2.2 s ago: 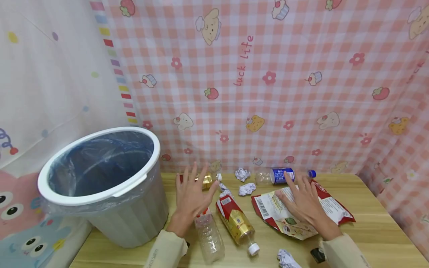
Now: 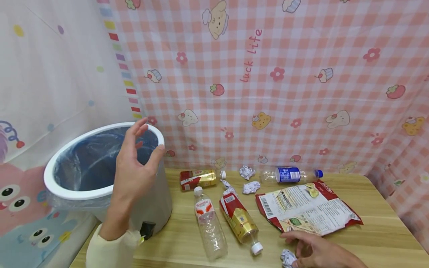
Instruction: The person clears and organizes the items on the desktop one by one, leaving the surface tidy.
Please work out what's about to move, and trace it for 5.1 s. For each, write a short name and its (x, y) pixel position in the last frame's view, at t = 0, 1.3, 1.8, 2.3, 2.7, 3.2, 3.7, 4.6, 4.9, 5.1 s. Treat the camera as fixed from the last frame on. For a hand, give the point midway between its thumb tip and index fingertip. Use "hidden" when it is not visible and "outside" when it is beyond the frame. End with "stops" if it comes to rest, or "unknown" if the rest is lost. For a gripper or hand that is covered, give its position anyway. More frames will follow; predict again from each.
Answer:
crumpled white paper ball: (289, 259) (290, 258) (292, 258) (291, 259) (288, 255) (288, 249) (285, 234) (280, 207) (276, 202) (273, 198)
left hand: (157, 132) (51, 141) (47, 152) (66, 158) (71, 161) stops
right hand: (284, 244) (284, 251) (284, 252) (284, 251) (281, 248) (279, 238) (278, 225) (272, 200) (270, 195) (268, 192)

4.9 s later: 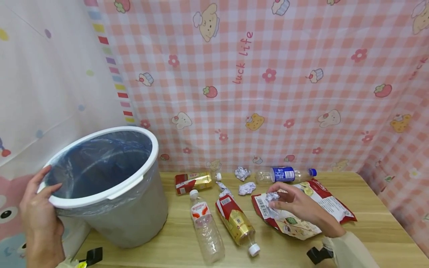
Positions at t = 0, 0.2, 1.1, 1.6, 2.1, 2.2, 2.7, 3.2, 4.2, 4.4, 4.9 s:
crumpled white paper ball: (271, 202) (269, 199) (264, 186) (255, 174) (242, 165) (240, 163) (227, 156) (214, 146) (172, 140) (165, 140) (147, 140)
right hand: (266, 195) (263, 192) (258, 180) (249, 167) (236, 160) (234, 158) (222, 149) (209, 140) (170, 133) (162, 132) (145, 133)

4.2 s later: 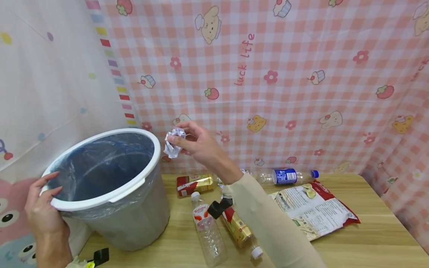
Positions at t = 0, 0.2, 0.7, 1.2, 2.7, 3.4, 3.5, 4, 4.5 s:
crumpled white paper ball: (174, 142) (167, 142) (149, 142) (136, 146) (134, 150) hidden hidden hidden hidden
right hand: (172, 135) (164, 134) (147, 134) (135, 139) (133, 143) (138, 141) (142, 141) (165, 146) (187, 160)

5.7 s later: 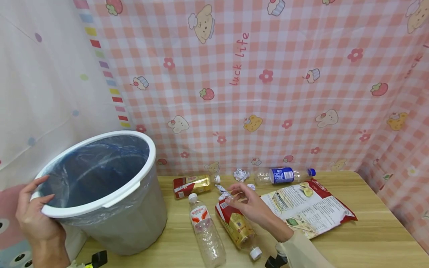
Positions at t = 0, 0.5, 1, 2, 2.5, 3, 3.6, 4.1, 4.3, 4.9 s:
plastic bottle with red and gold label: (237, 225) (237, 225) (237, 225) (238, 220) (238, 220) (238, 221) (238, 222) (239, 221) (238, 220) (237, 214)
right hand: (225, 192) (234, 204) (237, 208) (234, 215) (234, 215) (233, 214) (233, 214) (234, 212) (233, 211) (233, 203)

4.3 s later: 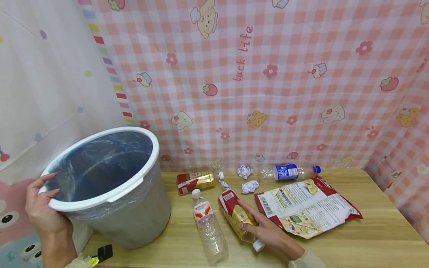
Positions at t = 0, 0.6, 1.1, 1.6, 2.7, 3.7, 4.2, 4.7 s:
gray trash bin with white rim and plastic liner: (110, 187) (110, 187) (111, 187) (115, 186) (118, 184) stops
plastic bottle with red and gold label: (239, 217) (238, 210) (235, 203) (233, 192) (208, 155) (184, 139) (169, 134) (158, 132)
left hand: (63, 176) (63, 176) (63, 177) (68, 175) (71, 172) stops
right hand: (236, 207) (236, 199) (233, 194) (233, 184) (212, 149) (187, 132) (173, 126) (162, 125)

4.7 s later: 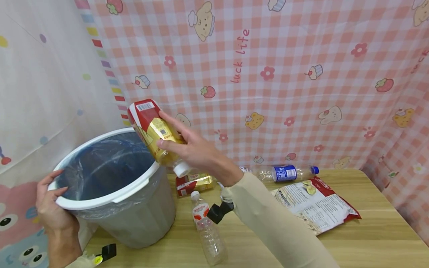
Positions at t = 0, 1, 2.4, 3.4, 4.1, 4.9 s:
plastic bottle with red and gold label: (156, 134) (135, 141) (131, 145) hidden hidden hidden
right hand: (160, 127) (137, 130) (129, 134) (132, 137) (136, 137) (145, 141)

